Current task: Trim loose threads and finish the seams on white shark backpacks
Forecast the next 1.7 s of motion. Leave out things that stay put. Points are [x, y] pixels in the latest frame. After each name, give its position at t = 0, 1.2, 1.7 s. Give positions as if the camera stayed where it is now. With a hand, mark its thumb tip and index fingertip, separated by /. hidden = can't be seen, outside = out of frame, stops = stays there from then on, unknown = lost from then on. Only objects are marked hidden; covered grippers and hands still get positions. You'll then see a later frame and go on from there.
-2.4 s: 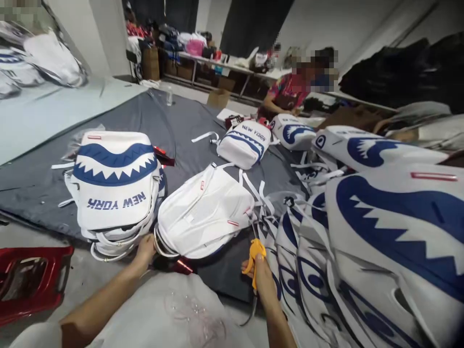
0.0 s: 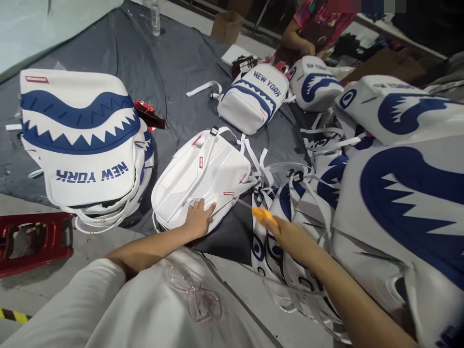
orange long-neck lighter: [262, 217] [228, 223] [236, 216]
white shark backpack: [202, 182] [209, 188] [210, 186]
left hand: [213, 222]/[217, 205] [207, 121]/[206, 125] [219, 128]/[218, 131]
right hand: [263, 216]/[261, 222] [231, 224]/[222, 225] [239, 220]/[230, 229]

